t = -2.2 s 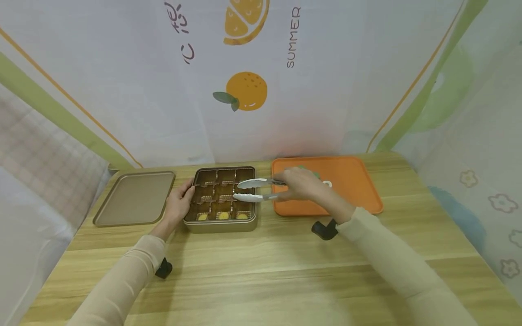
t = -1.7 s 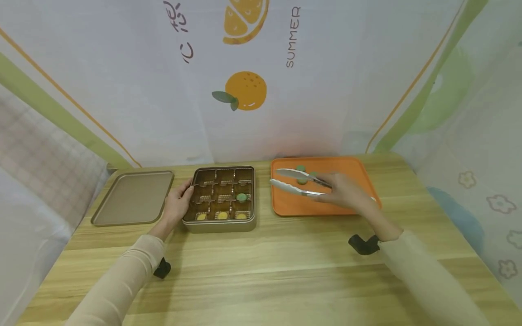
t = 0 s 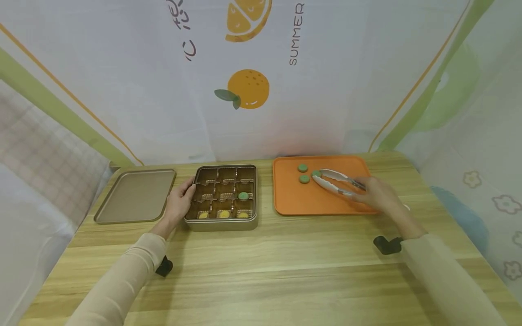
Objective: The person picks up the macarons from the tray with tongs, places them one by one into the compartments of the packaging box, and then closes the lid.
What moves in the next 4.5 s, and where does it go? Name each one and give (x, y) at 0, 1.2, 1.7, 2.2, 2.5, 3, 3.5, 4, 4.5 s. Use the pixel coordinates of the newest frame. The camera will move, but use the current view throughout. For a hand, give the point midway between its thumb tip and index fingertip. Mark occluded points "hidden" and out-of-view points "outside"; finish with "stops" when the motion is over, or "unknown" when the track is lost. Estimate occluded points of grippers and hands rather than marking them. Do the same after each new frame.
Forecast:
white-tipped metal tongs: (351, 187) (348, 185) (300, 184) (261, 189) (256, 188) (255, 187) (255, 188) (278, 187) (330, 189)
green macaron: (316, 173) (313, 169) (260, 171) (225, 184) (221, 185) (221, 187) (224, 192) (227, 196) (227, 196)
right hand: (348, 189) (343, 187) (296, 190) (261, 192) (254, 191) (253, 192) (252, 190) (276, 192) (325, 193)

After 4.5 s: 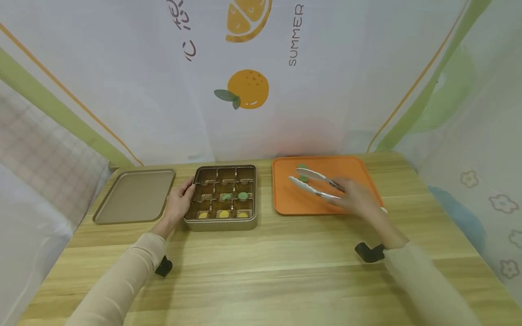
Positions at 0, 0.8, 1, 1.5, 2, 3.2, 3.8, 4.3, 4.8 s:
white-tipped metal tongs: (329, 188) (339, 193) (339, 192) (338, 192) (337, 192) (282, 183) (249, 190) (238, 192) (238, 191)
green macaron: (303, 178) (303, 178) (304, 179) (304, 178) (304, 178) (245, 172) (213, 185) (203, 189) (205, 189)
right hand: (324, 192) (337, 194) (336, 194) (335, 194) (334, 195) (281, 189) (248, 194) (237, 194) (237, 193)

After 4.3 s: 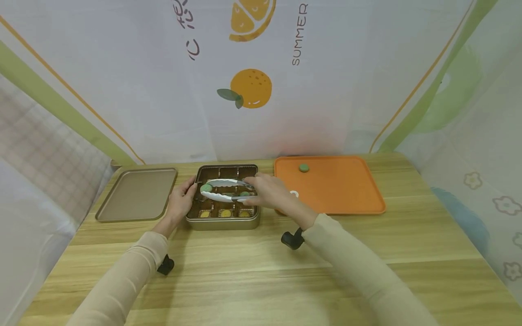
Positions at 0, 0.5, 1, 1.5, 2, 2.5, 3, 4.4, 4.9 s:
white-tipped metal tongs: (240, 191) (240, 191) (240, 192) (259, 188) (292, 183) (320, 184) (335, 184) stops
right hand: (240, 193) (239, 193) (239, 193) (255, 190) (289, 188) (314, 187) (330, 189) (333, 187) (334, 188)

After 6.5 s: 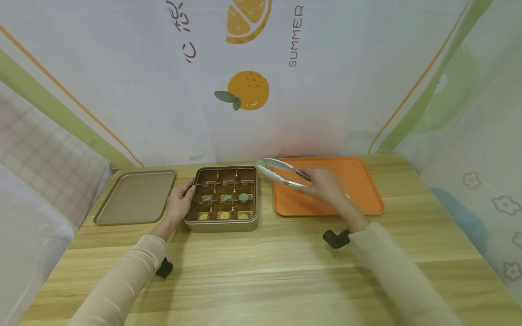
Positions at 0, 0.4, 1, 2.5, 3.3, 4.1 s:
white-tipped metal tongs: (297, 178) (276, 180) (274, 179) (365, 182) (420, 201) (428, 210)
green macaron: (262, 164) (244, 172) (243, 176) (244, 182) stops
right hand: (293, 185) (275, 184) (271, 183) (356, 182) (415, 202) (422, 214)

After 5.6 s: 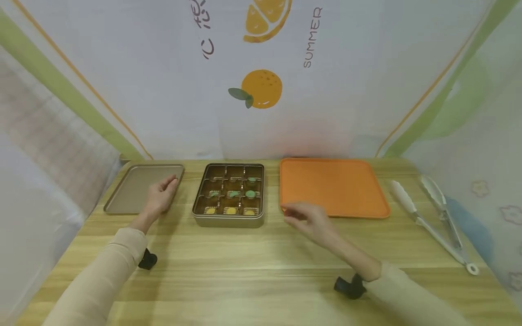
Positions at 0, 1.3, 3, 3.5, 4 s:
square gold metal lid: (144, 188) (144, 188) (142, 190) (137, 184) (166, 171)
right hand: (280, 214) (165, 208) (163, 206) (160, 199) (195, 178)

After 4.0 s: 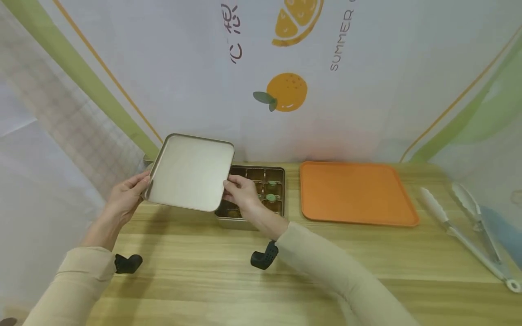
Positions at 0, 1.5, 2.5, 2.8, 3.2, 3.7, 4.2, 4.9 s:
square gold metal lid: (191, 173) (254, 183) (251, 187) stops
left hand: (149, 173) (213, 171) (219, 176) stops
right hand: (219, 180) (286, 174) (275, 183) stops

